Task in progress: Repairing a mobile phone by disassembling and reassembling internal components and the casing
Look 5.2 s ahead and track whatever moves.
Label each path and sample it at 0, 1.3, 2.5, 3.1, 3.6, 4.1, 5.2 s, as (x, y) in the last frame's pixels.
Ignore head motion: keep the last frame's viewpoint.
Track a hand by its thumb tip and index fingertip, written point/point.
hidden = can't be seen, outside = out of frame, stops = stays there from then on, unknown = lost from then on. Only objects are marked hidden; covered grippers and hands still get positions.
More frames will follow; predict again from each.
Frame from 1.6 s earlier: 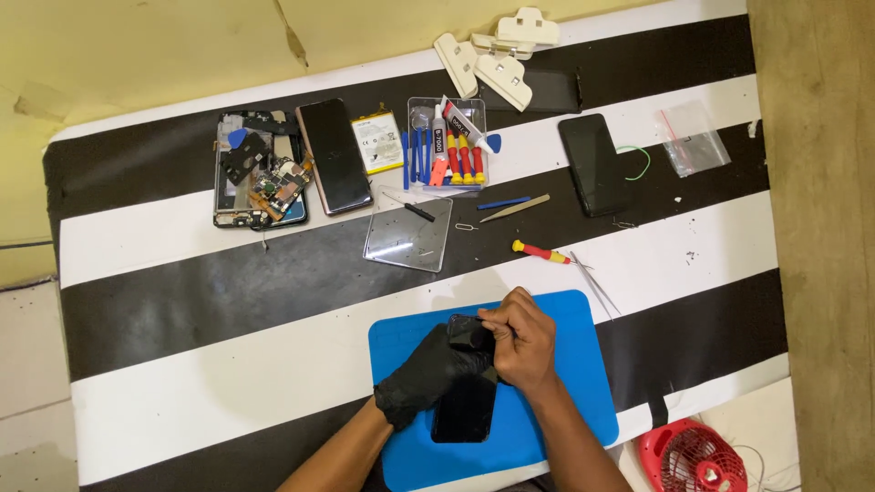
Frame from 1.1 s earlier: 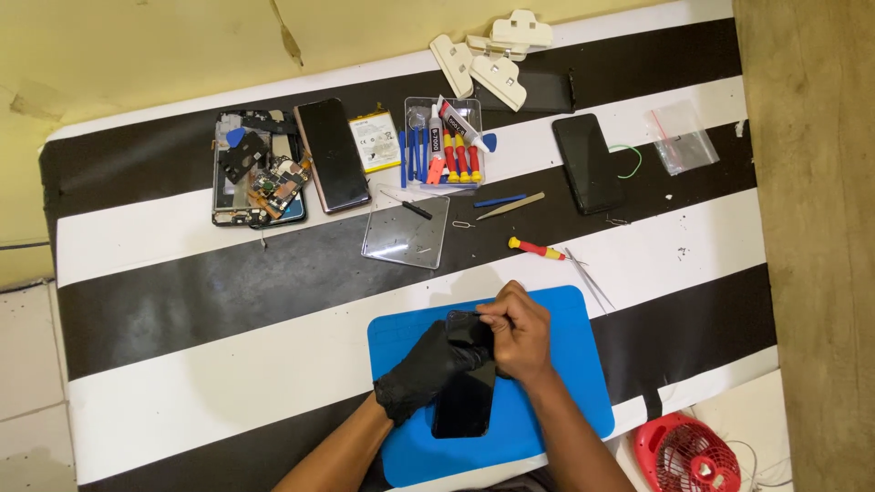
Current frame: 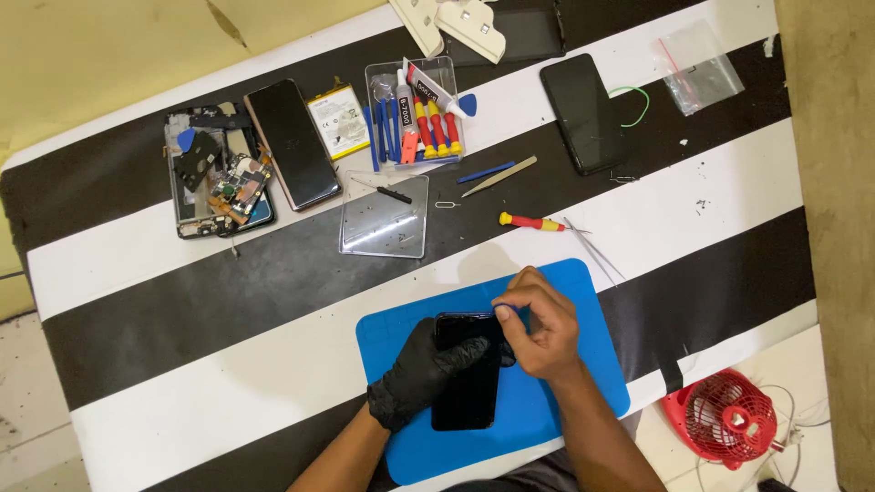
blue plastic pry pick: (503, 310) hidden (475, 309) (473, 307) (478, 329) (475, 345) (480, 329)
left hand: (488, 341)/(486, 353) (489, 332)/(495, 327) (503, 345)/(501, 333) (483, 325)/(495, 321) (475, 331)/(495, 323) (457, 333)/(481, 321) (447, 326)/(468, 316)
right hand: (498, 306)/(494, 304) (475, 292)/(463, 292) (471, 298)/(456, 294) (470, 300)/(458, 301) (481, 319)/(461, 315) (480, 347)/(467, 332) (484, 317)/(467, 313)

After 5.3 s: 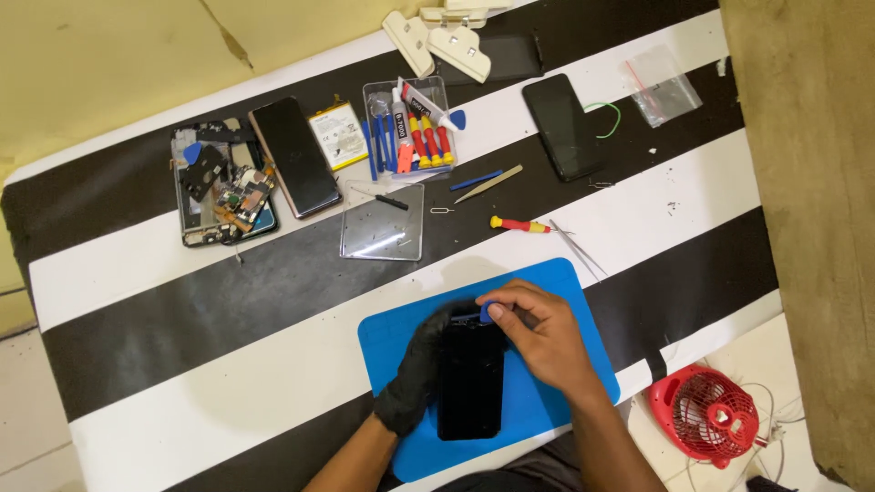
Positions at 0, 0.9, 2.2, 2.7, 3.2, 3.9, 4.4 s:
blue-backed smartphone: (470, 376) (459, 374) (444, 327) (449, 318) (461, 313) (460, 311) (461, 305)
blue plastic pry pick: (487, 312) (487, 336) (514, 387) hidden hidden hidden (546, 337)
left hand: (442, 324)/(459, 312) (437, 301)/(428, 279) (395, 305)/(402, 277) (379, 315)/(392, 278) (462, 313)/(453, 308) (464, 306)/(447, 307) (431, 299)/(425, 288)
right hand: (491, 306)/(479, 302) (492, 334)/(483, 325) (511, 391)/(513, 382) (510, 340)/(517, 344) (515, 324)/(518, 328) (510, 334)/(509, 336) (522, 331)/(527, 329)

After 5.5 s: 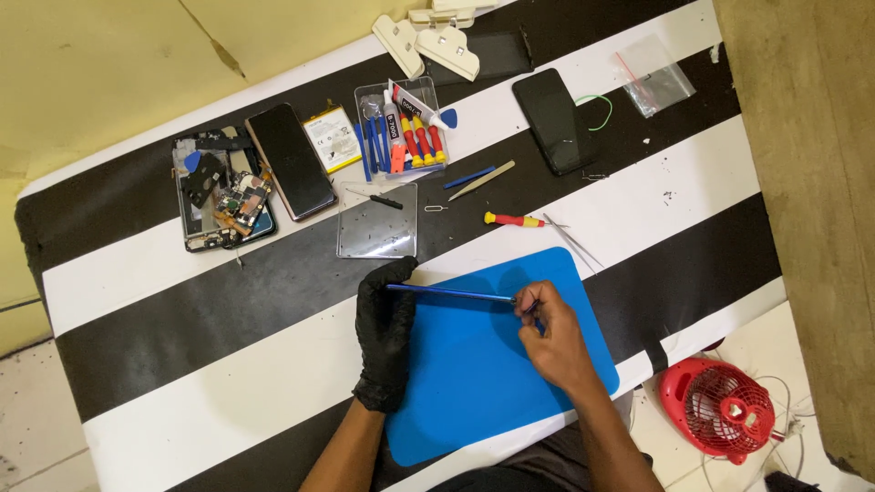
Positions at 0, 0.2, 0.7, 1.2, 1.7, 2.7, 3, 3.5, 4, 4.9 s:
blue-backed smartphone: (450, 295) (451, 300) (431, 321) (435, 321) (425, 326) (430, 318) (431, 317) (428, 318) (424, 322) (421, 322)
blue plastic pry pick: (539, 324) hidden hidden hidden hidden (506, 291) (494, 287) (487, 291) (482, 292) (471, 270)
left hand: (410, 291)/(399, 271) (411, 289)/(394, 263) (417, 290)/(387, 240) (424, 288)/(399, 246) (419, 299)/(388, 245) (442, 297)/(430, 300) (445, 296)/(433, 298) (442, 296)/(428, 295) (438, 296)/(424, 293) (445, 307)/(427, 300)
right hand: (526, 326)/(524, 310) (492, 323)/(493, 294) (437, 388)/(446, 352) (479, 355)/(482, 317) (459, 381)/(451, 339) (499, 294)/(508, 266) (489, 283)/(498, 271) (491, 294)/(491, 288) (487, 294)/(490, 299) (473, 275)/(466, 278)

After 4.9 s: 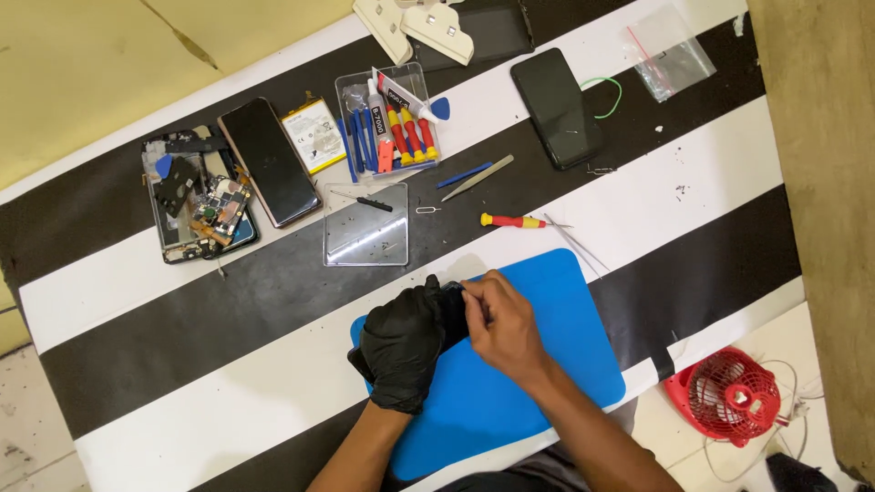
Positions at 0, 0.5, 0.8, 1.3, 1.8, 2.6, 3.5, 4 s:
blue-backed smartphone: (417, 329) (417, 326) (418, 327) (422, 328) (413, 332) (421, 328) (413, 306) (413, 308)
blue plastic pry pick: (465, 287) (461, 289) hidden hidden hidden (473, 311) (490, 316) (491, 312)
left hand: (442, 314)/(423, 305) (442, 304)/(421, 293) (445, 301)/(424, 290) (445, 299)/(422, 286) (436, 303)/(413, 288) (448, 332)/(432, 304) (451, 293)/(429, 264) (448, 290)/(406, 265)
right hand: (467, 292)/(460, 295) (465, 292)/(464, 295) (470, 306)/(482, 317) (489, 332)/(497, 351) (475, 331)/(483, 348) (470, 312)/(453, 291) (484, 323)/(485, 309) (492, 315)/(494, 323)

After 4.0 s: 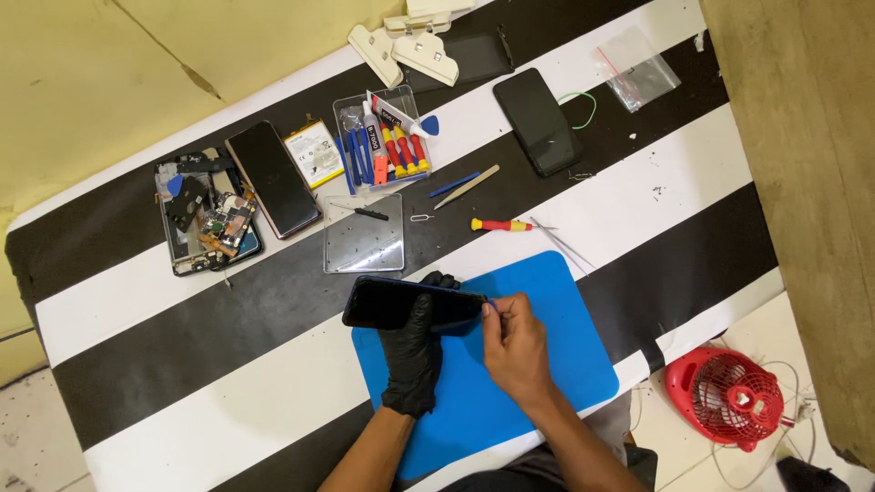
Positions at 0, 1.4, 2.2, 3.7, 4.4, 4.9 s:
left hand: (447, 287)/(407, 266) (394, 297)/(410, 274) (396, 306)/(410, 281) (403, 302)/(411, 275) (404, 300)/(414, 276) (414, 299)/(421, 277)
right hand: (489, 308)/(491, 316) (471, 323)/(474, 326) (477, 324)/(479, 324) (488, 312)/(490, 310) (477, 309)/(487, 303) (488, 300)/(491, 296)

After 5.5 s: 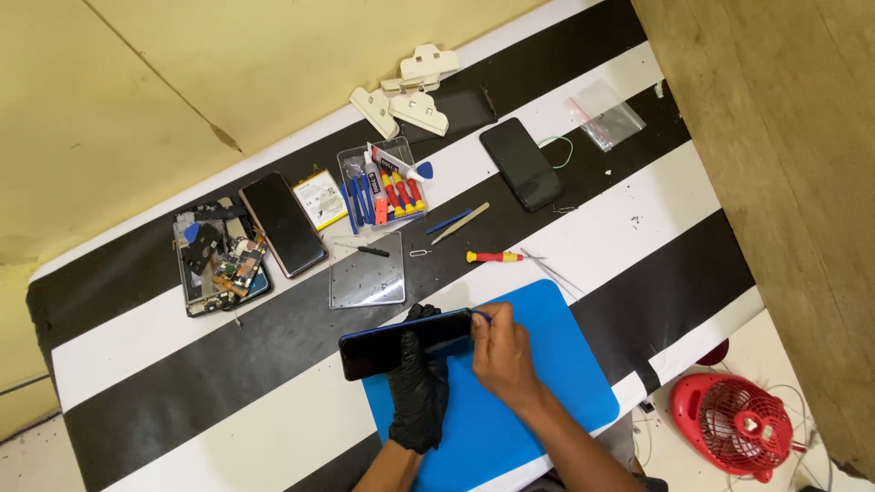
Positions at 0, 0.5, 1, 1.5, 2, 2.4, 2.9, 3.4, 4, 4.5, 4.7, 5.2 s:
blue-backed smartphone: (406, 343) (407, 342) (406, 341) (392, 327) (395, 323) (390, 330) (390, 332) (408, 328) (421, 350) (422, 356) (419, 348) (412, 346)
blue plastic pry pick: (480, 316) (478, 315) (483, 318) (470, 329) (474, 328) (466, 331) (467, 329) (486, 337) (487, 345) (485, 340) stops
left hand: (411, 335)/(412, 312) (415, 335)/(416, 312) (407, 333)/(415, 310) (402, 334)/(418, 311) (382, 349)/(401, 327) (390, 349)/(408, 325) (421, 338)/(436, 309) (414, 338)/(407, 303) (485, 369)/(474, 323) (584, 414)/(563, 364) (497, 333)/(487, 308) (475, 341)/(466, 321)
right hand: (477, 319)/(477, 319) (476, 321)/(478, 319) (478, 322)/(481, 315) (469, 333)/(472, 327) (471, 335)/(475, 330) (463, 334)/(467, 332) (465, 330)/(458, 314) (482, 341)/(474, 323) (485, 351)/(476, 334) (484, 339)/(470, 344) (487, 340)/(469, 339) (482, 341)/(462, 337)

